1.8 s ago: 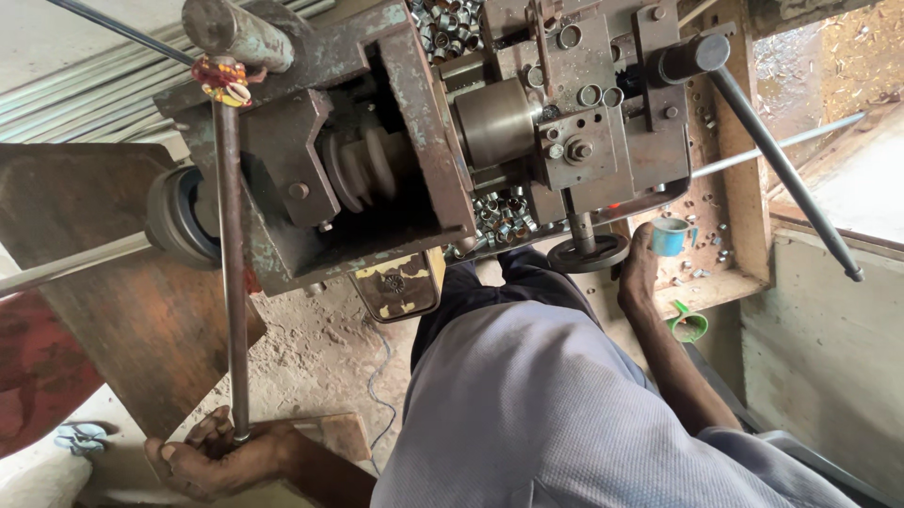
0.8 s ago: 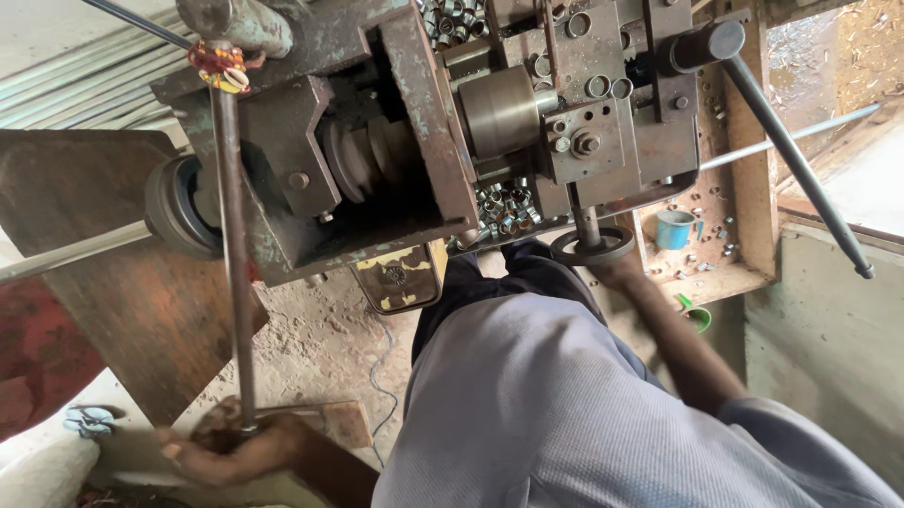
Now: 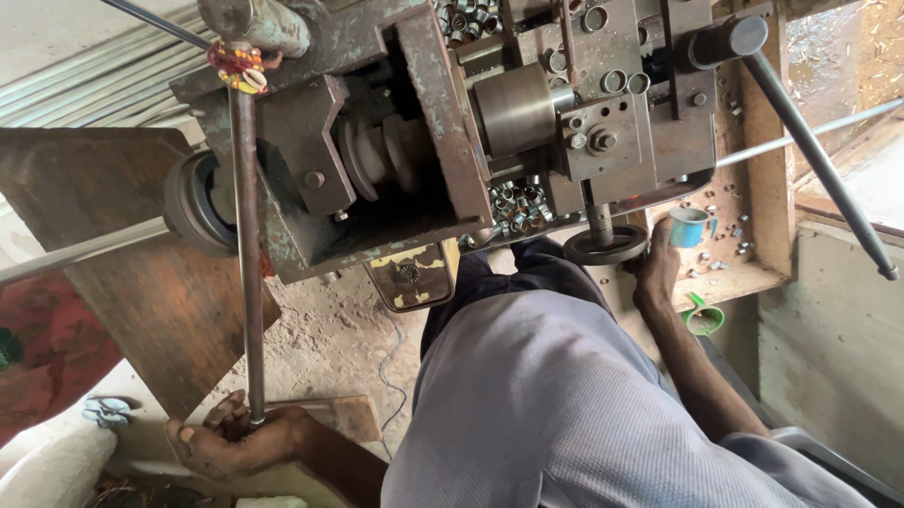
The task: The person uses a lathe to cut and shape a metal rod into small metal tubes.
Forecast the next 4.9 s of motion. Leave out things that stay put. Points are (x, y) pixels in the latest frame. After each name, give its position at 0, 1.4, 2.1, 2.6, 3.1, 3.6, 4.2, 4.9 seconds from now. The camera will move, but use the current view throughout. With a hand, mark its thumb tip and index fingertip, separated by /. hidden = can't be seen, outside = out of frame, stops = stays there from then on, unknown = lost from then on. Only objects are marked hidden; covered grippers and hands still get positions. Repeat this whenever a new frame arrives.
left hand: (195, 436)/(181, 415) (242, 406)/(200, 434) (189, 436)/(174, 412) (188, 437)/(174, 410) (191, 436)/(175, 410) (215, 432)/(184, 427) (217, 417)/(181, 427) (192, 433)/(174, 412)
right hand: (670, 222)/(628, 233) (581, 260)/(574, 259) (588, 262)/(588, 254) (674, 220)/(631, 235) (667, 226)/(630, 240) (627, 257)/(615, 266) (581, 267)/(578, 271) (668, 225)/(628, 234)

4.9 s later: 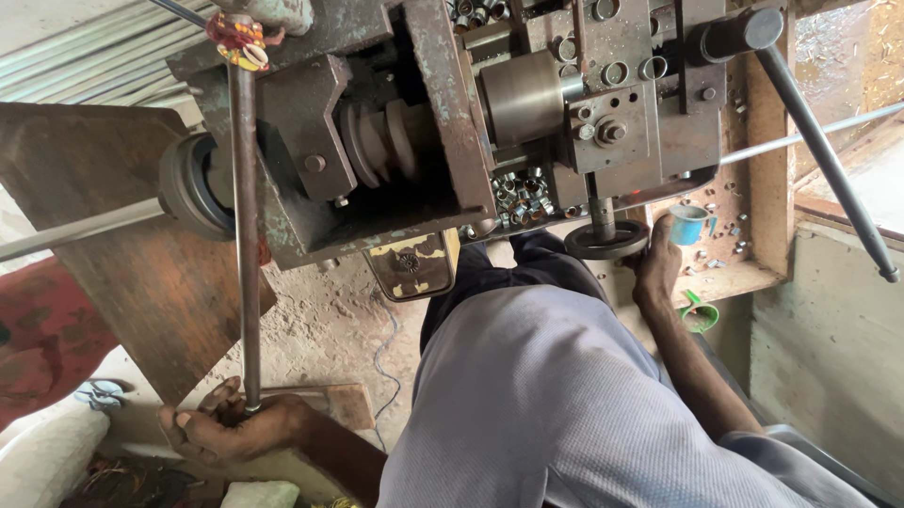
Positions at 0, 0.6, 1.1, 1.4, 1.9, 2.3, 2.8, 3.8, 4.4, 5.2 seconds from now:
left hand: (188, 423)/(170, 401) (184, 423)/(178, 396) (185, 418)/(167, 395) (233, 385)/(188, 418) (199, 405)/(178, 395) (214, 391)/(184, 411) (211, 380)/(177, 427) (210, 388)/(182, 421) (187, 406)/(161, 425) (176, 420)/(166, 398)
right hand: (671, 222)/(631, 230) (680, 214)/(635, 235) (618, 243)/(609, 244) (580, 260)/(574, 265) (613, 269)/(603, 279) (629, 244)/(611, 257) (677, 221)/(636, 248) (614, 269)/(606, 272) (599, 269)/(590, 276) (673, 222)/(636, 246)

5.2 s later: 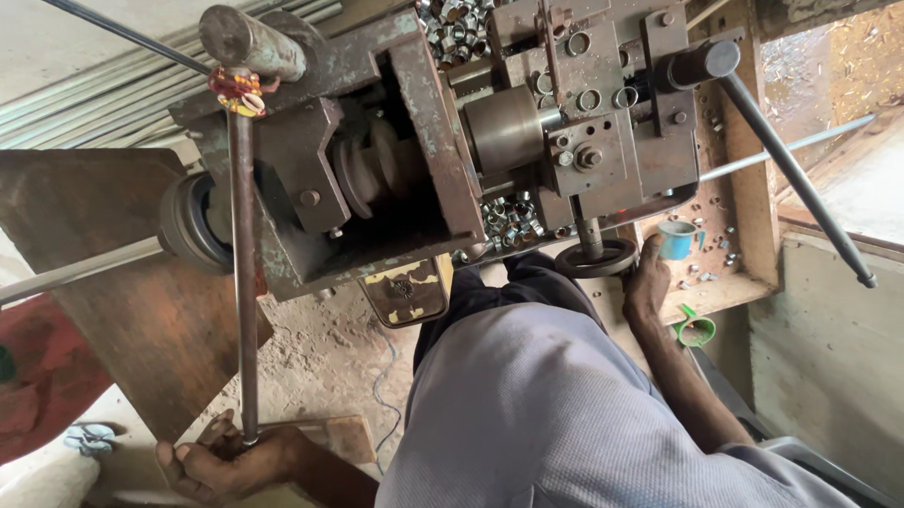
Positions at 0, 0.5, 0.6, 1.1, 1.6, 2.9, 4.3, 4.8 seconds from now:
left hand: (179, 456)/(169, 434) (181, 458)/(170, 437) (181, 458)/(169, 437) (188, 456)/(181, 432) (247, 423)/(204, 456) (180, 459)/(164, 440) (192, 448)/(180, 439) (183, 456)/(164, 436)
right hand: (661, 236)/(627, 261) (663, 233)/(634, 265) (664, 231)/(632, 261) (575, 260)/(574, 262) (591, 261)/(581, 256) (659, 231)/(623, 251) (575, 277)/(569, 275) (588, 272)/(580, 287)

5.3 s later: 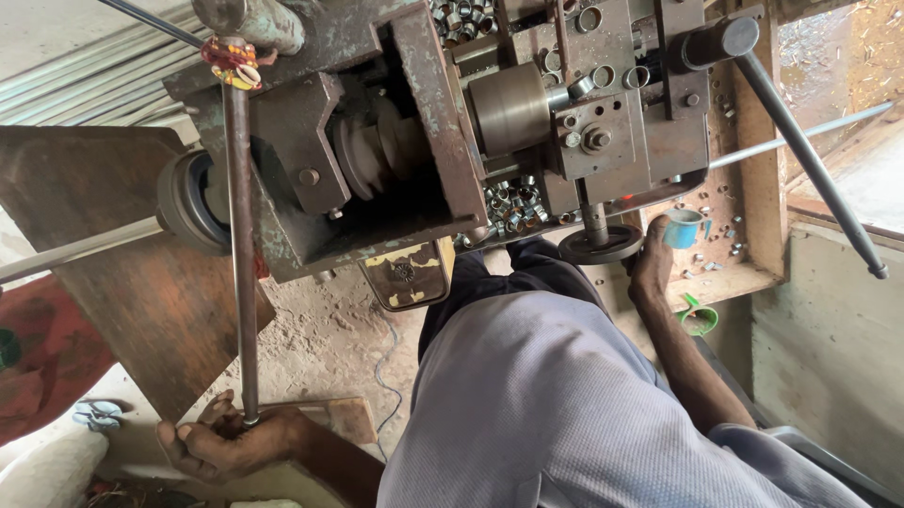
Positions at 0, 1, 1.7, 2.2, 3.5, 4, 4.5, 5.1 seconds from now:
left hand: (182, 436)/(163, 416) (191, 433)/(170, 412) (176, 438)/(155, 419) (180, 438)/(160, 419) (222, 403)/(188, 433) (187, 433)/(163, 418) (183, 442)/(159, 425) (179, 436)/(156, 422)
right hand: (668, 219)/(627, 241) (589, 270)/(586, 278) (609, 250)/(601, 245) (668, 223)/(626, 245) (575, 266)/(569, 266) (611, 266)/(597, 256) (654, 229)/(616, 241) (659, 222)/(631, 245)

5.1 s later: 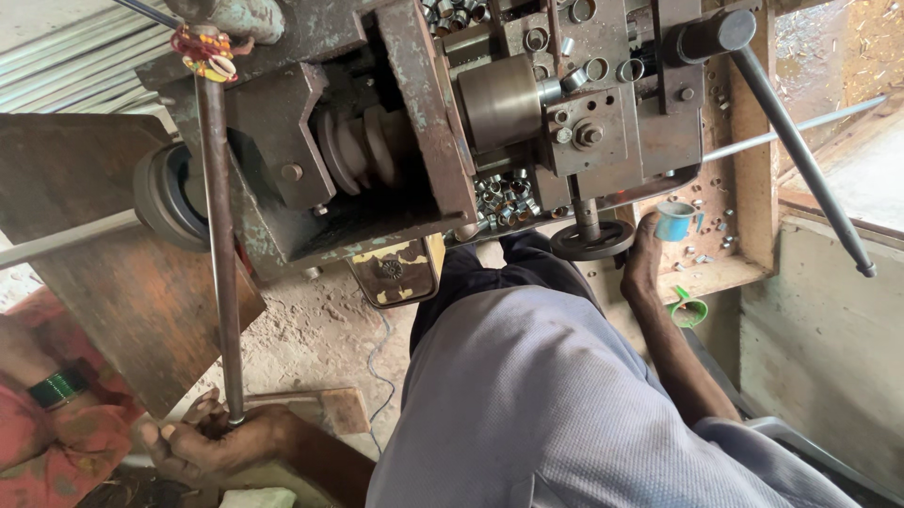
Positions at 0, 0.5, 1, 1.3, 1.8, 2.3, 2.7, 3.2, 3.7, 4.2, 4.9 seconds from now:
left hand: (170, 435)/(146, 420) (167, 430)/(145, 416) (200, 418)/(174, 427) (167, 434)/(143, 417) (174, 434)/(150, 413) (172, 429)/(144, 414) (174, 432)/(152, 412) (184, 433)/(156, 428) (193, 404)/(174, 417) (177, 435)/(153, 417) (178, 428)/(148, 421)
right hand: (657, 217)/(628, 240) (599, 239)/(592, 238) (591, 249)/(584, 243) (602, 259)/(595, 252) (651, 224)/(616, 231) (660, 218)/(635, 241) (597, 248)/(586, 267) (575, 265)/(570, 267) (585, 270)/(574, 275) (623, 232)/(601, 251) (656, 214)/(631, 229)

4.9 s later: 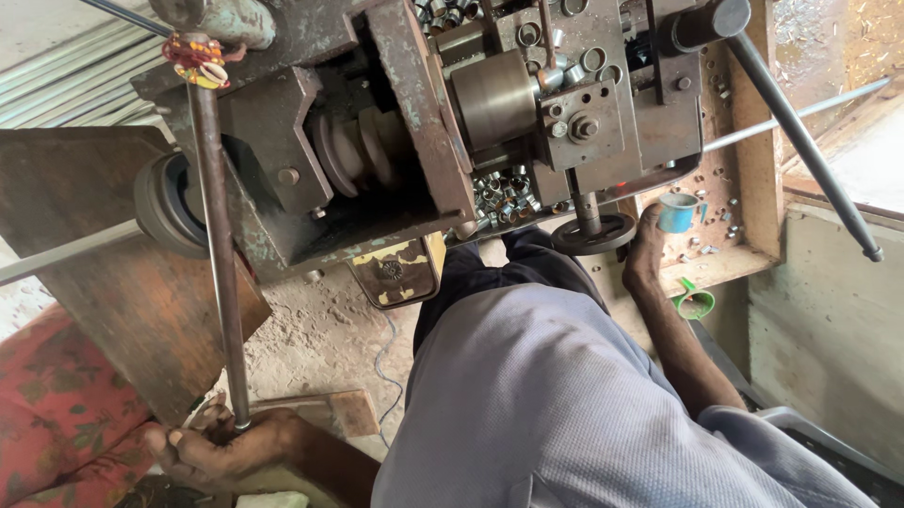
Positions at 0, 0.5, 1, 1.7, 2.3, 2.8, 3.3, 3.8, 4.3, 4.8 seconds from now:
long steel lever: (222, 257) (226, 255) (245, 250) (236, 255) stops
left hand: (189, 431)/(159, 424) (203, 413)/(178, 427) (239, 401)/(194, 438) (188, 436)/(168, 420) (183, 435)/(159, 417) (180, 436)/(157, 413) (227, 405)/(187, 438) (176, 434)/(154, 413) (182, 431)/(158, 414) (204, 423)/(188, 418)
right hand: (662, 207)/(637, 223) (581, 241)/(584, 240) (596, 240)/(587, 236) (587, 255)/(583, 269) (665, 209)/(636, 241) (555, 251)/(561, 249) (581, 249)/(573, 240) (610, 248)/(604, 248) (655, 212)/(618, 226) (667, 206)/(629, 228)

